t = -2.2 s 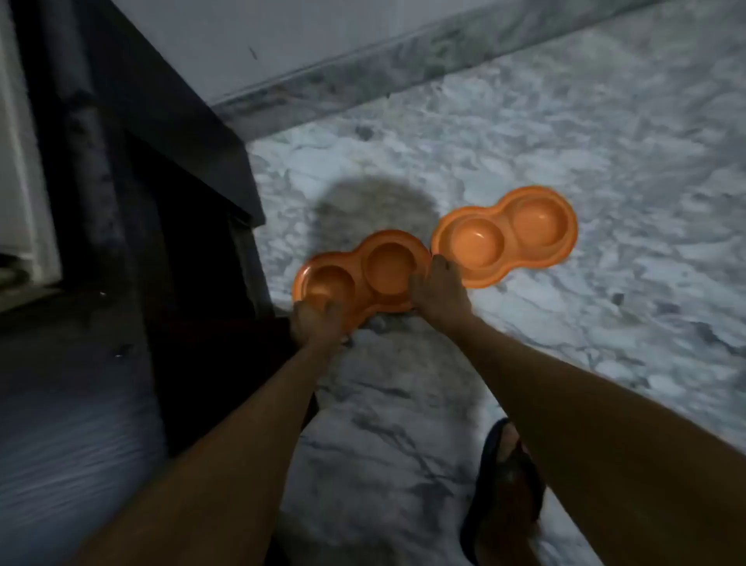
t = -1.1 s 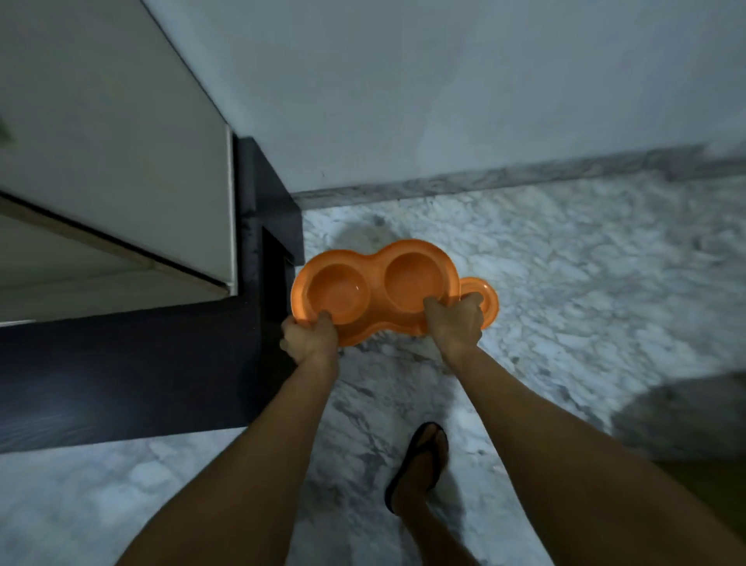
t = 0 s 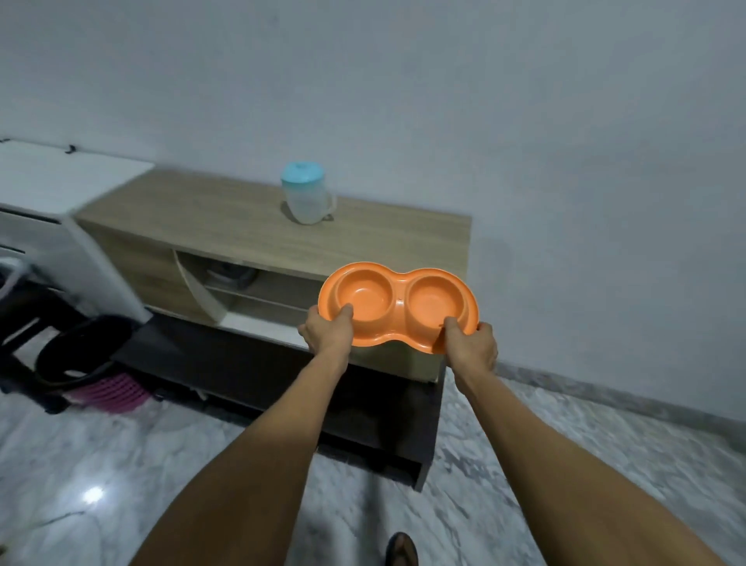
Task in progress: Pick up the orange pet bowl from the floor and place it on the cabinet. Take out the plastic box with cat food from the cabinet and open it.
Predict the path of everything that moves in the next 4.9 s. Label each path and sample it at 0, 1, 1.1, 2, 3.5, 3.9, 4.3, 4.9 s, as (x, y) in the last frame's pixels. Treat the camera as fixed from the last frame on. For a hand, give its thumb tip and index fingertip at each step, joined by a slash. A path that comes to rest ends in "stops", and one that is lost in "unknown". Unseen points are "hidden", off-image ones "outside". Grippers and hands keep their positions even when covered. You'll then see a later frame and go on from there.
orange double pet bowl: (399, 306) (238, 223) (237, 220) (248, 222) stops
clear plastic food box: (233, 277) hidden hidden hidden (205, 280) (198, 281) (149, 285) (104, 205)
clear clip lid with label: hidden hidden hidden hidden (229, 266) (223, 274) (176, 284) (139, 207)
left hand: (348, 303)/(325, 307) (200, 216)/(193, 225) (201, 212)/(195, 221) (216, 207)/(209, 225) (213, 270)/(215, 271) (207, 275)/(212, 278) (154, 285)/(161, 290) (120, 213)/(130, 218)
right hand: (448, 316)/(465, 324) (265, 222)/(285, 233) (261, 217)/(280, 230) (268, 218)/(284, 242) (244, 277)/(249, 276) (235, 282)/(243, 284) (191, 293)/(194, 293) (153, 213)/(154, 211)

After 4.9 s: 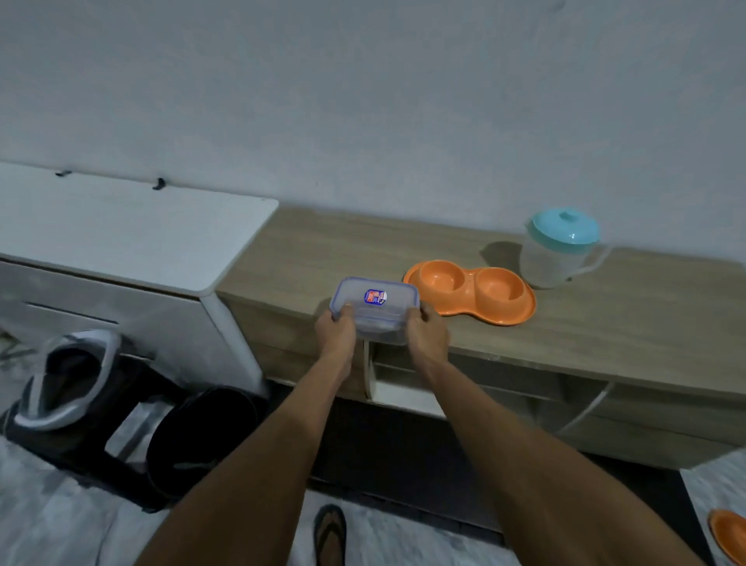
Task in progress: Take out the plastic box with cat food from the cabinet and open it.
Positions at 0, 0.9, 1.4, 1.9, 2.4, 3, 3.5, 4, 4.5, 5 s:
clear plastic food box: (377, 317) (355, 265) (358, 271) (358, 271) (357, 268) (359, 273) (358, 272) (354, 263) stops
clear clip lid with label: (375, 298) (358, 255) (361, 261) (363, 262) (361, 258) (363, 263) (363, 261) (358, 254) (353, 214) (378, 235)
left hand: (348, 308)/(349, 309) (334, 257)/(335, 265) (326, 227)/(325, 248) (331, 229)/(326, 245) (328, 225)/(313, 241) (359, 268)/(349, 276) (358, 268)/(329, 278) (339, 249)/(340, 256) (329, 251)/(338, 260) (333, 265)/(340, 271)
right hand: (412, 311)/(401, 304) (383, 260)/(382, 256) (397, 243)/(395, 258) (398, 244)/(395, 262) (397, 243)/(408, 253) (351, 236)/(361, 248) (356, 227)/(367, 240) (386, 241)/(394, 249) (377, 207)/(379, 201) (392, 226)/(397, 228)

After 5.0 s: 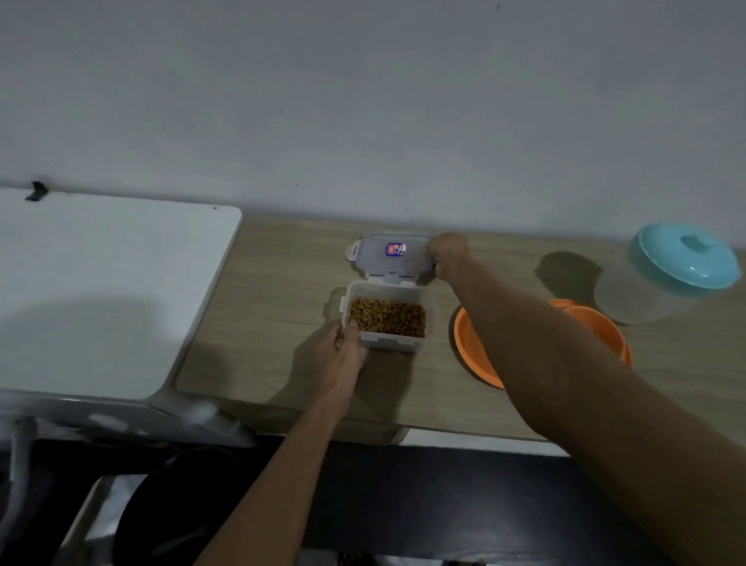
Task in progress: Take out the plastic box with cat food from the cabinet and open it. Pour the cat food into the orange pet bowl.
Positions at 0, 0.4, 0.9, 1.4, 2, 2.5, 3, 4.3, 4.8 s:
clear plastic food box: (388, 316) (388, 315) (388, 317) (504, 285) (614, 310) (598, 306) (596, 314) (552, 266) (503, 255)
left hand: (351, 325)/(360, 328) (351, 324)/(362, 328) (349, 320)/(358, 330) (428, 318)/(404, 312) (505, 378)/(473, 316) (493, 374)/(471, 315) (493, 374)/(471, 316) (505, 379)/(470, 320) (501, 376)/(462, 314)
right hand: (418, 244)/(421, 242) (435, 256)/(436, 259) (418, 314)/(426, 323) (534, 275)/(537, 290) (633, 291)/(652, 321) (596, 295)/(637, 309) (592, 303)/(632, 315) (591, 251)/(580, 263) (534, 240)/(526, 253)

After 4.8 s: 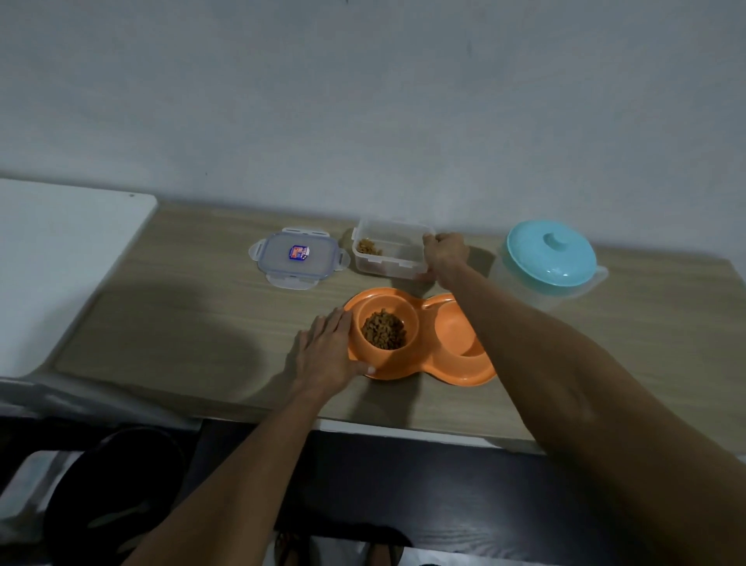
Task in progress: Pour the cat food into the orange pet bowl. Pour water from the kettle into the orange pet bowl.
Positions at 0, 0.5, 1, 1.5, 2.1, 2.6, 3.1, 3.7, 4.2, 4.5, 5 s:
clear pitcher with blue lid: (544, 266) (544, 266) (544, 266) (540, 270) (536, 276) (527, 295) (525, 298) (523, 297) (519, 297) stops
left hand: (376, 366)/(348, 305) (376, 366)/(350, 303) (441, 355)/(422, 291) (470, 364)/(436, 298) stops
right hand: (426, 235)/(422, 247) (426, 248)/(430, 255) (519, 185)/(511, 206) (608, 255)/(584, 273) (576, 231)/(594, 262) (549, 235)/(563, 271) (542, 234)/(563, 269) (540, 231)/(559, 266) (534, 233)/(555, 267) stops

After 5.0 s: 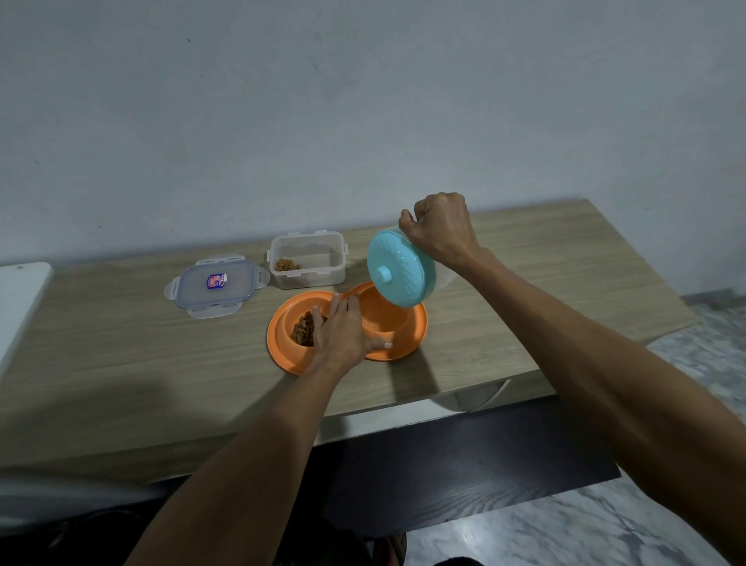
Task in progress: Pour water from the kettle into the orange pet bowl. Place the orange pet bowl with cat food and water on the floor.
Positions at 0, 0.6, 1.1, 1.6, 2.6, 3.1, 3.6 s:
orange double pet bowl: (347, 327) (347, 327) (347, 327) (347, 327) (374, 340) (605, 386) outside
clear pitcher with blue lid: (413, 266) (439, 248) (436, 240) stops
left hand: (392, 339)/(355, 292) (392, 341)/(353, 290) (392, 340)/(354, 290) (367, 314)/(326, 284) (325, 342)/(306, 348) (555, 368)/(514, 363) outside
right hand: (408, 208)/(429, 232) (470, 218)/(484, 226) (468, 223)/(478, 231) (495, 257)/(486, 270) (432, 329)/(452, 342) (695, 401)/(693, 418) outside

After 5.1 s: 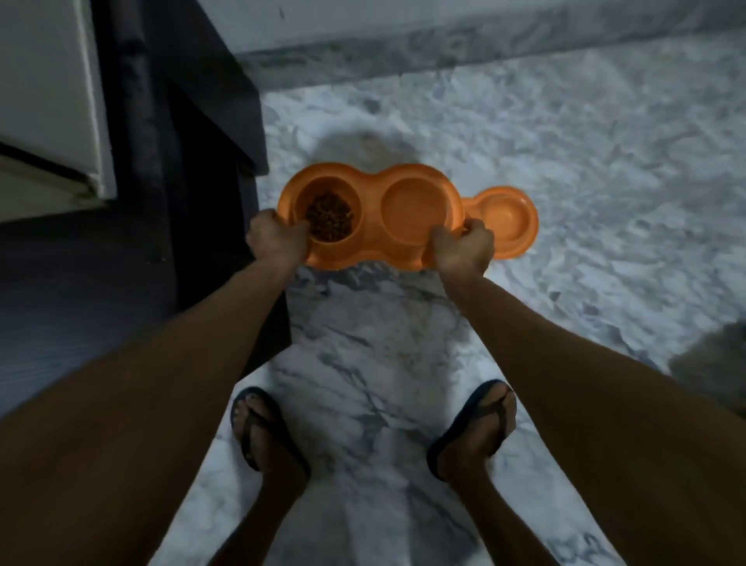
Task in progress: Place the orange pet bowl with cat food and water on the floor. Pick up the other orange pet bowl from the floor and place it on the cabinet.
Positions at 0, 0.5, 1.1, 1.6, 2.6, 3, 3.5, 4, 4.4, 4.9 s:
orange double pet bowl: (369, 216) (346, 250) stops
orange double pet bowl: (490, 222) (490, 222) (490, 222) (459, 224) (451, 161) outside hidden hidden outside outside
left hand: (299, 222)/(296, 226) (297, 257)/(287, 252) (308, 249)/(287, 244) (435, 235)/(408, 247) (528, 69)/(435, 150) unknown
right hand: (433, 221)/(456, 225) (387, 252)/(401, 254) (400, 245)/(415, 250) (516, 231)/(537, 243) outside unknown

